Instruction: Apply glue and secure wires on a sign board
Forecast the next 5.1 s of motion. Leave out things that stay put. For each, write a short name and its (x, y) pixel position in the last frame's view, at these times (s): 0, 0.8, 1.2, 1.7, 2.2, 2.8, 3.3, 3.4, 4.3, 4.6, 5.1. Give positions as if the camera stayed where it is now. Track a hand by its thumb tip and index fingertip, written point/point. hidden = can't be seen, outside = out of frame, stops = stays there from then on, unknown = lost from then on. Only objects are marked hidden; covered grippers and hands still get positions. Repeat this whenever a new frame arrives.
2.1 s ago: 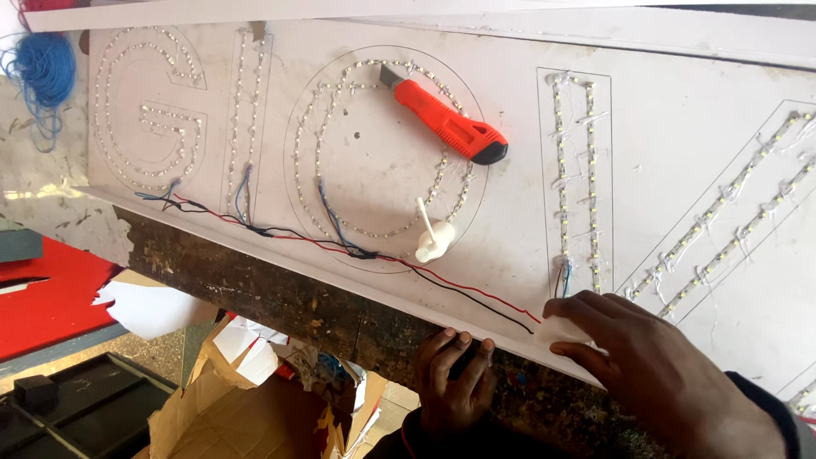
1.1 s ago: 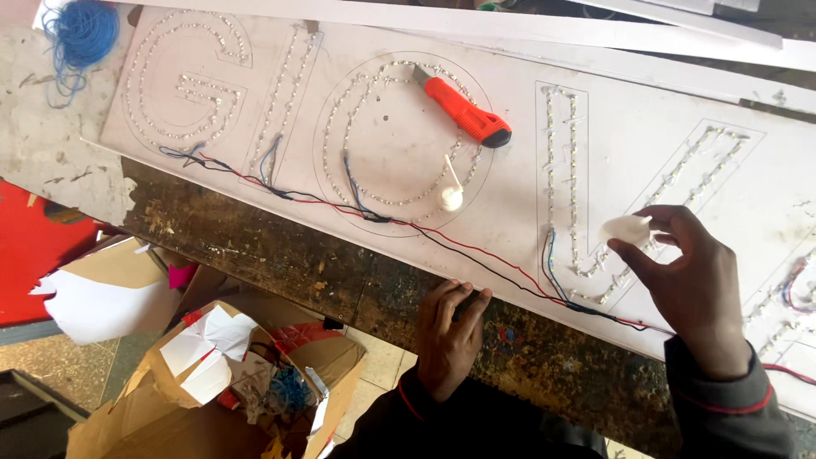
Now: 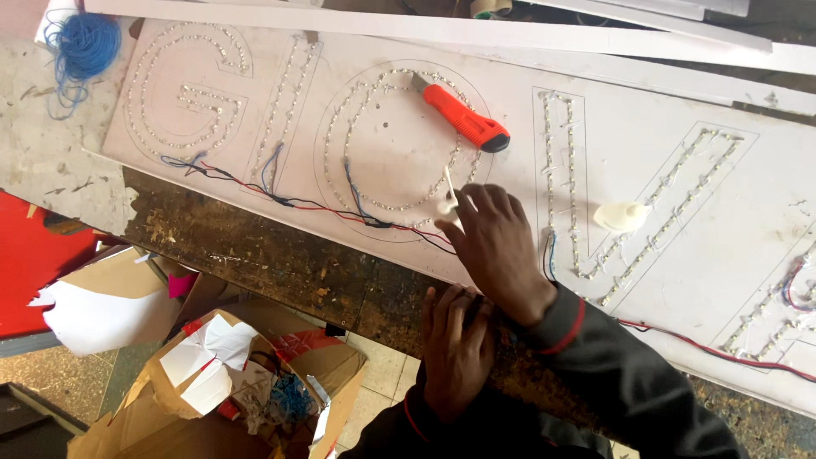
small white glue bottle with long thin nozzle: (447, 208) (541, 264) (534, 249) (533, 221) (534, 243) stops
left hand: (486, 319)/(488, 302) (492, 318)/(492, 297) (493, 320)/(491, 296) (492, 323)/(493, 294) (487, 320)/(489, 297) (481, 317)/(487, 296) (482, 312)/(487, 295) (482, 313)/(488, 294) (489, 300)/(480, 297) stops
right hand: (439, 223)/(453, 200) (511, 262)/(557, 285) (504, 242)/(549, 276) (505, 221)/(527, 221) (523, 258)/(544, 222) (548, 334)/(553, 321) (552, 326)/(553, 320) (552, 327)/(554, 321) (548, 320)/(556, 322) stops

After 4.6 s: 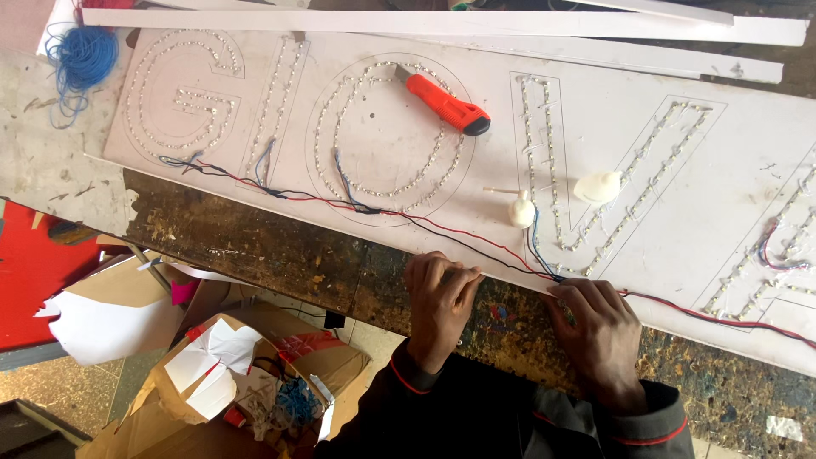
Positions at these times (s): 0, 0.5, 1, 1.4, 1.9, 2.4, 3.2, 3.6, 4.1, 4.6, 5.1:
left hand: (484, 278)/(476, 273) (481, 275)/(476, 275) (508, 288)/(525, 277) (517, 288)/(539, 282) (510, 284)/(541, 280) (513, 286)/(540, 278) (506, 286)/(537, 278) (492, 285)/(518, 273) (472, 276)/(488, 263) (453, 270)/(454, 258) (417, 261)/(420, 248)
right hand: (546, 294)/(552, 294) (547, 293)/(552, 294) (544, 292)/(551, 293) (541, 290)/(547, 294) (546, 296)/(551, 290) (551, 296)/(559, 294) (540, 293)/(545, 295) (528, 298)/(541, 290) (515, 291)/(519, 290) (502, 285)/(508, 283) (499, 284)/(500, 284)

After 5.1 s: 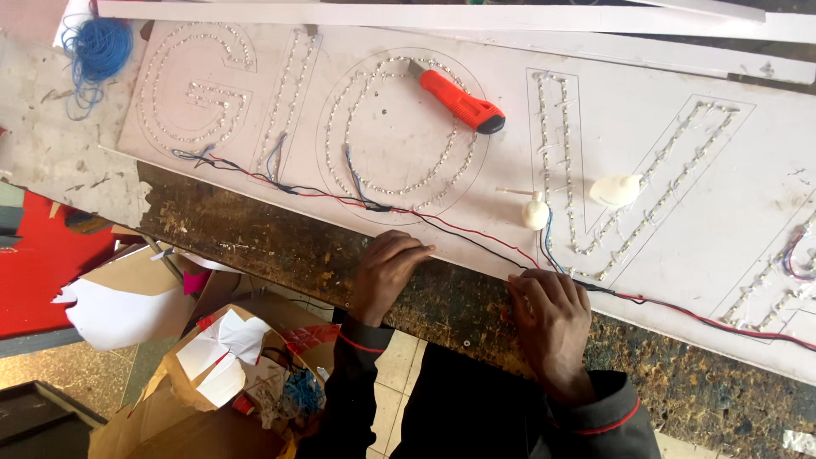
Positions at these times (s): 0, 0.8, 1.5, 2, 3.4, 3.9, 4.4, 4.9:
left hand: (427, 259)/(431, 246) (416, 252)/(429, 240) (422, 249)/(428, 242) (377, 239)/(383, 228) (420, 250)/(429, 240) (397, 247)/(396, 227) (410, 248)/(413, 229) (345, 232)/(335, 204)
right hand: (510, 285)/(512, 285) (496, 284)/(504, 278) (441, 260)/(443, 256) stops

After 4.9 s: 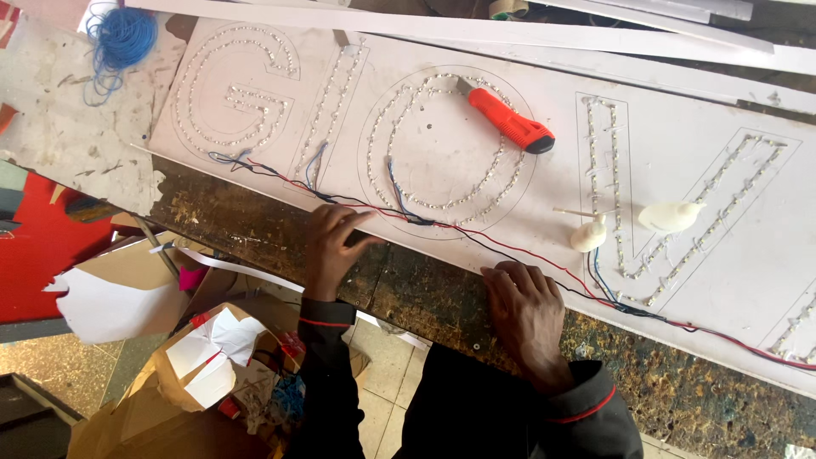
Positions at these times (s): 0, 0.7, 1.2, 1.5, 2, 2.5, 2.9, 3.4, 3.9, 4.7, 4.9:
left hand: (380, 241)/(374, 213) (370, 232)/(364, 210) (352, 227)/(357, 209) (348, 227)/(361, 208) (346, 223)/(342, 200) (346, 227)/(337, 201) (339, 222)/(337, 202) (389, 240)/(379, 215) (408, 245)/(399, 219) (429, 251)/(422, 238) (428, 249)/(422, 248)

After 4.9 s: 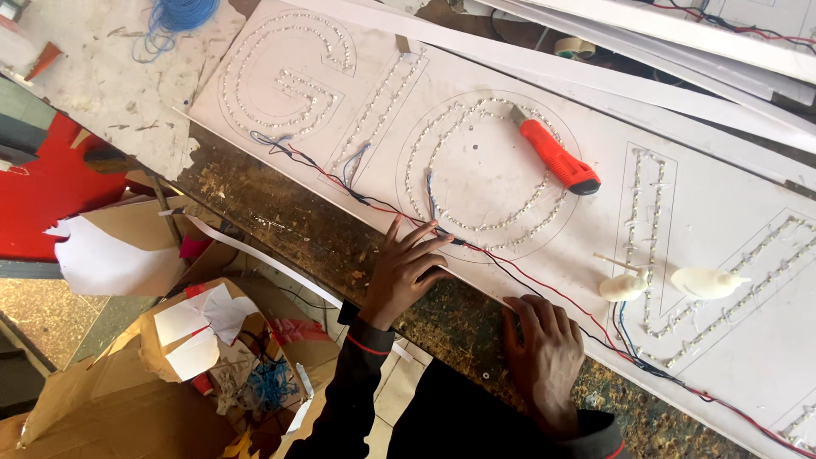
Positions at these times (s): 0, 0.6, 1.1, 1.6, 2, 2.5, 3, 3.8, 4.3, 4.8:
left hand: (451, 270)/(445, 268) (455, 278)/(478, 265) (471, 289)/(492, 261) (475, 287)/(509, 281) (431, 265)/(441, 230) (373, 227)/(368, 185) (418, 261)/(421, 240) (531, 314)/(523, 311) (539, 328)/(555, 331) (541, 339)/(554, 333)
right hand: (506, 309)/(507, 302) (508, 308)/(508, 303) (508, 309)/(508, 304) (506, 310)/(509, 304) (506, 310)/(507, 305) (505, 307)/(506, 301) (502, 306)/(505, 300) (528, 327)/(532, 315) (565, 353)/(562, 340) (629, 395)/(642, 388)

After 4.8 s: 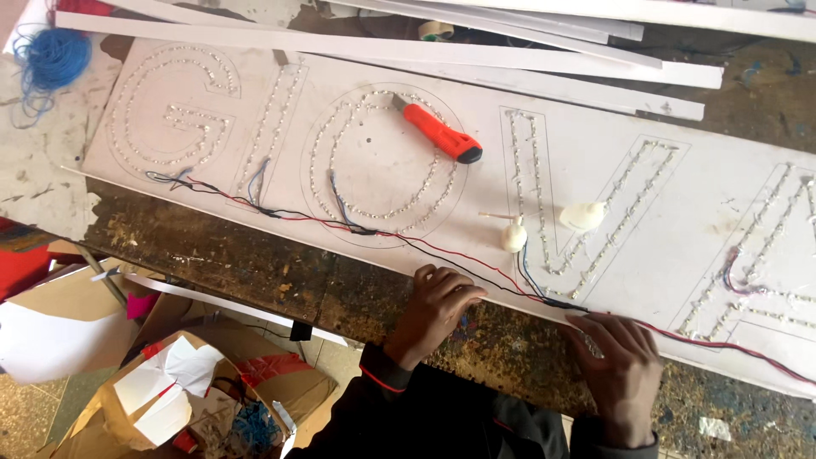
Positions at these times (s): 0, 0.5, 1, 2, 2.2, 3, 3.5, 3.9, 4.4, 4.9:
left hand: (474, 302)/(483, 293) (471, 299)/(478, 290) (476, 298)/(479, 288) (516, 305)/(549, 297) (522, 307)/(551, 299) (519, 311)/(553, 299) (520, 310)/(551, 299) (521, 313)/(552, 301) (505, 304)/(526, 294) (506, 306)/(521, 295)
right hand: (561, 331)/(569, 321) (562, 326)/(570, 321) (559, 323)/(569, 319) (584, 328)/(587, 323) (581, 333)/(584, 323) (581, 330)/(583, 327) (577, 329)/(583, 327) (565, 328)/(566, 323) (569, 325)/(573, 334) (572, 323)/(575, 332)

